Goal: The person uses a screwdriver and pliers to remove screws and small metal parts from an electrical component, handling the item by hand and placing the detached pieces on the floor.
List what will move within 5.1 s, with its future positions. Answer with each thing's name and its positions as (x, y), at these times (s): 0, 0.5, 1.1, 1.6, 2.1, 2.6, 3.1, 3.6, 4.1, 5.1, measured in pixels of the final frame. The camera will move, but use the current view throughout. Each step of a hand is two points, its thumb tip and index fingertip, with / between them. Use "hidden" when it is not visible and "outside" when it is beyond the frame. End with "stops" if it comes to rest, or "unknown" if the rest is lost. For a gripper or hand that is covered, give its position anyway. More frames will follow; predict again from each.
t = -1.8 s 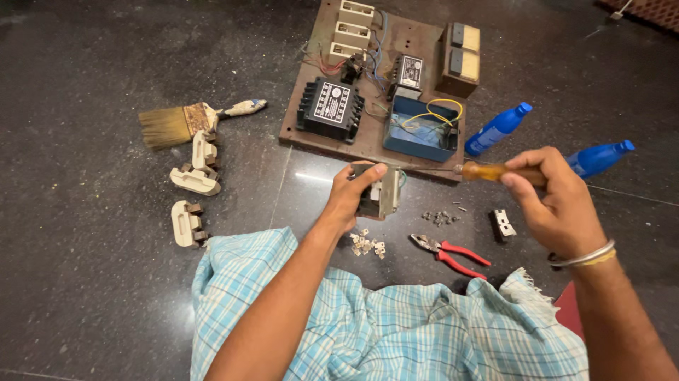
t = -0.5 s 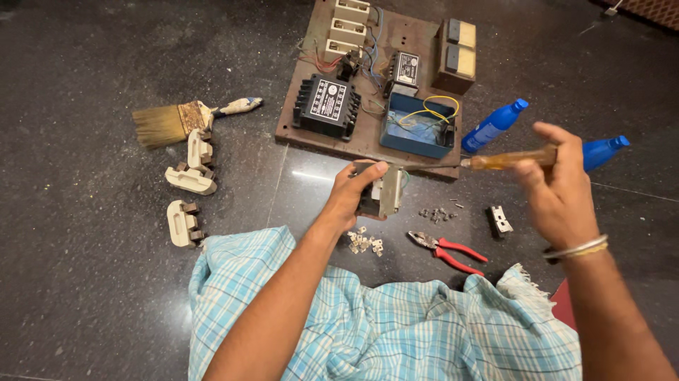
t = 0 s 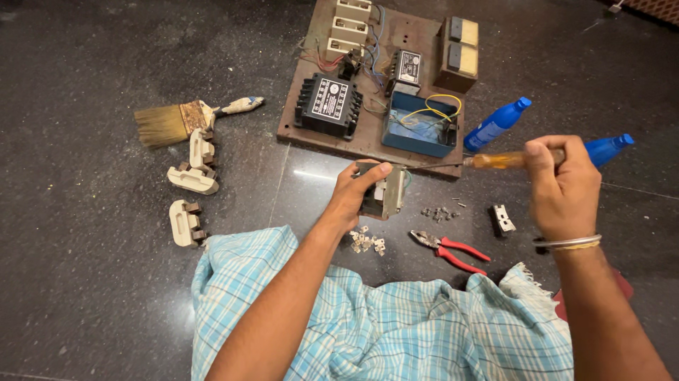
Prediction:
screwdriver with amber handle: (486, 161) (483, 168) (487, 162) (494, 165) (475, 171) (472, 169) (475, 152) (462, 142) (455, 137) (463, 148)
left hand: (386, 165)/(383, 163) (381, 166)/(383, 168) (384, 167)/(384, 168) (371, 158)/(391, 171) (372, 158)/(394, 172) (374, 159)/(393, 173) (389, 169)/(390, 177) (366, 161)/(385, 169) (367, 160)/(383, 168) (373, 161)/(387, 172)
right hand: (534, 151)/(538, 148) (524, 160)/(534, 137) (533, 155)/(534, 153) (540, 163)/(544, 158) (512, 176)/(518, 163) (513, 173)/(522, 161) (585, 109)/(542, 124) (543, 84)/(518, 129) (496, 138)/(499, 123) (517, 120)/(528, 111)

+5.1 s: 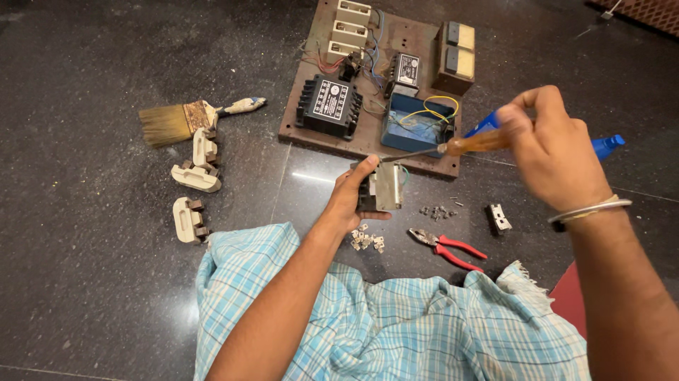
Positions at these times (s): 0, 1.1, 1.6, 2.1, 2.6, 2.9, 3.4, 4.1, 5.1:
screwdriver with amber handle: (459, 146) (466, 148) (464, 148) (465, 145) (460, 149) (459, 150) (461, 148) (464, 157) (478, 156)
right hand: (511, 120)/(521, 111) (497, 143)/(529, 105) (510, 128)/(522, 117) (505, 150)/(511, 111) (507, 131)/(515, 122) (508, 132)/(514, 125) (505, 127)/(508, 121) (503, 140)/(518, 124) (509, 161)/(529, 142)

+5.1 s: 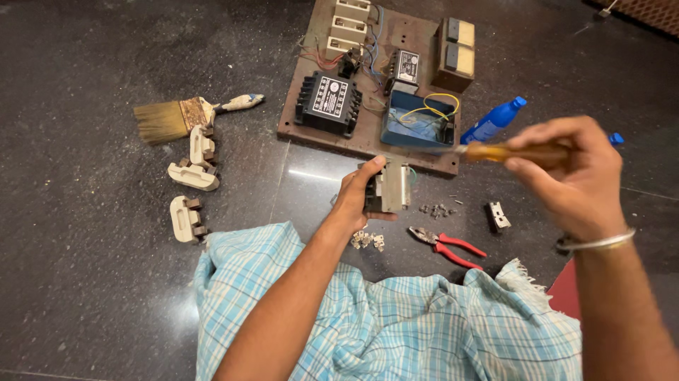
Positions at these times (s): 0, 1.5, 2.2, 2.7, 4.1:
screwdriver with amber handle: (483, 152) (475, 184) (475, 186) (461, 196) (462, 200)
grey and black electrical contactor: (388, 188) (379, 179) (382, 180) (376, 180) (373, 178)
left hand: (379, 159)/(394, 171) (368, 150)/(381, 164) (374, 152)/(385, 167) (382, 161)/(375, 161) (372, 159)/(366, 158)
right hand: (514, 157)/(535, 138) (515, 185)/(512, 171) (514, 187)/(511, 172) (483, 188)/(479, 191) (487, 190)/(508, 183)

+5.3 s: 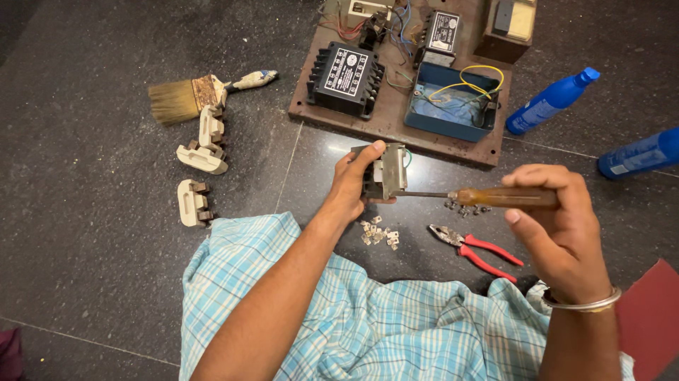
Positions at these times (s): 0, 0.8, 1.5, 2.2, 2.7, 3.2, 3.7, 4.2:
right hand: (513, 217)/(527, 191) (522, 197)/(528, 197) (524, 189)/(535, 184) (520, 178)/(532, 178) (511, 194)/(526, 175) (517, 200)/(533, 165) (528, 188)/(538, 169) (503, 206)/(521, 172)

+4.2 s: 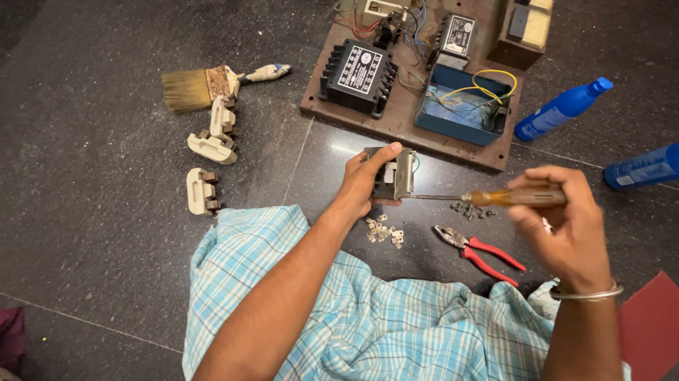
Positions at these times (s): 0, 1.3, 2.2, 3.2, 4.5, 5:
screwdriver with amber handle: (486, 198) (489, 198) (502, 199) (448, 234) (489, 208) (483, 205)
grey and black electrical contactor: (392, 174) (393, 172) (397, 168) (437, 189) (421, 172) (423, 179)
left hand: (394, 146)/(395, 155) (395, 145)/(394, 154) (382, 138)/(406, 151) (409, 148)/(440, 187) (420, 180)/(404, 156) (428, 194)/(410, 158)
right hand: (513, 210)/(533, 177) (539, 191)/(547, 181) (552, 213)/(564, 200) (461, 183)/(447, 186) (465, 182)/(468, 177) (460, 179)/(462, 181)

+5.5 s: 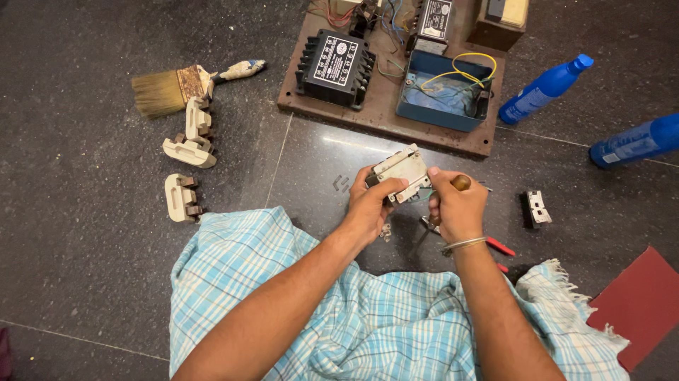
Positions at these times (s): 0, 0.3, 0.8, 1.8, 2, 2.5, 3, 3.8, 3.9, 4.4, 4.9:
screwdriver with amber handle: (446, 203) (434, 214) (428, 208) (412, 207) (418, 207) (523, 184) (524, 241) (474, 181) (467, 180) stops
grey and black electrical contactor: (401, 176) (401, 177) (384, 180) (389, 179) (393, 177) (390, 167) (391, 169) (404, 179) stops
small metal screw: hidden hidden (405, 185) (385, 185) (424, 187) (494, 189) (494, 191) hidden hidden hidden hidden
left hand: (402, 182)/(388, 164) (402, 181)/(386, 168) (396, 185)/(371, 174) (401, 190)/(377, 176) (404, 188)/(380, 172) (402, 174)/(375, 161) (403, 175)/(378, 161) (412, 184)/(394, 166) (414, 187)/(395, 167) (419, 189)/(397, 165) (420, 191)/(398, 166)
right hand: (432, 171)/(434, 180) (434, 173)/(432, 177) (414, 182)/(415, 183) (384, 195)/(394, 181) (386, 199)/(395, 184) (496, 189)/(508, 187) (499, 195)/(506, 200) (446, 168)/(452, 162) (440, 169)/(448, 163) (441, 170)/(444, 165) (441, 165)/(446, 171)

